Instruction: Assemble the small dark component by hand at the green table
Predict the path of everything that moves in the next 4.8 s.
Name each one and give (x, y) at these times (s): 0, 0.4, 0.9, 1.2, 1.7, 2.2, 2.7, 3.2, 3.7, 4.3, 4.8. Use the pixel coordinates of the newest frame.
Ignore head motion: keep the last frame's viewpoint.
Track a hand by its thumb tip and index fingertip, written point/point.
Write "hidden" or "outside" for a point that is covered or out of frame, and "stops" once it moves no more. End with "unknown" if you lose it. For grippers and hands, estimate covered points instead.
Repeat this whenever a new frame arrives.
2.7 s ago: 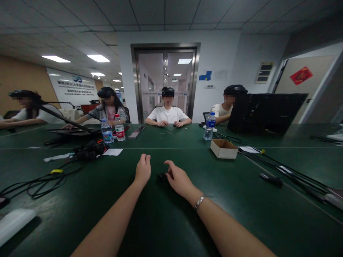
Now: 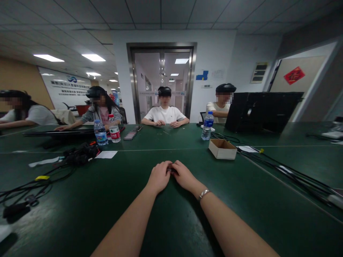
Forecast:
left hand: (169, 171)/(172, 164) (168, 170)/(170, 165) (165, 163)/(167, 167) (166, 163)/(167, 169) (166, 163)/(165, 161) (167, 165)/(167, 164) stops

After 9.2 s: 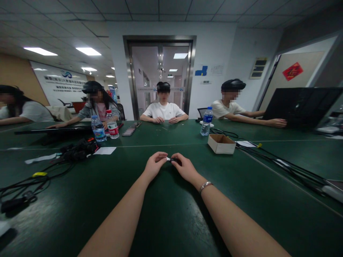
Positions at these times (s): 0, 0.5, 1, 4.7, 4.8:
black connector with metal tip: (174, 161) (174, 161) (173, 161) (290, 176) (288, 178)
left hand: (167, 158)/(167, 156) (168, 160)/(169, 159) (167, 163)/(169, 159) (125, 174)/(124, 173) (137, 174)/(136, 172)
right hand: (173, 162)/(171, 159) (173, 162)/(171, 160) (172, 163)/(170, 160) (278, 169)/(283, 178) (279, 171)/(285, 180)

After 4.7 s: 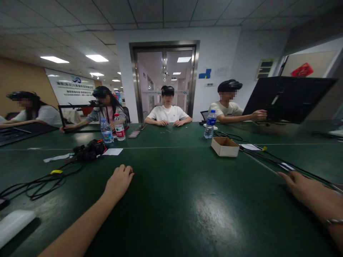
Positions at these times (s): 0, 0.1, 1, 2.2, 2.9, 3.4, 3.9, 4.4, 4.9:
black connector with metal tip: hidden hidden (165, 170) (175, 164) stops
left hand: (133, 173)/(132, 172) (143, 173)/(143, 172) (168, 171)/(168, 170) (163, 153)/(167, 156) (170, 158)/(168, 157) (170, 159)/(170, 157) (171, 159)/(171, 157) stops
right hand: (281, 172)/(287, 181) (282, 174)/(288, 183) (278, 173)/(286, 176) (171, 166)/(171, 163) stops

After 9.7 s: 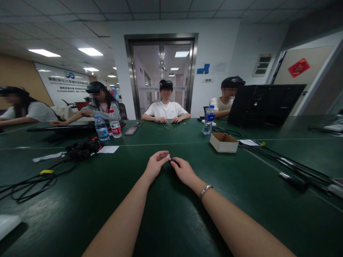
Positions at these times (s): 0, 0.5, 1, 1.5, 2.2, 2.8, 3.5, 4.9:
left hand: (170, 158)/(169, 152) (169, 156)/(169, 152) (169, 157)/(170, 153) (170, 157)/(170, 153) (170, 157)/(170, 152) (170, 157)/(167, 150) (170, 158)/(168, 152) (172, 157)/(173, 166)
right hand: (171, 162)/(168, 161) (171, 161)/(168, 159) (172, 161)/(168, 160) (171, 161)/(168, 160) (171, 161)/(167, 160) (171, 161)/(167, 160) (173, 159)/(169, 158) (180, 154)/(176, 159)

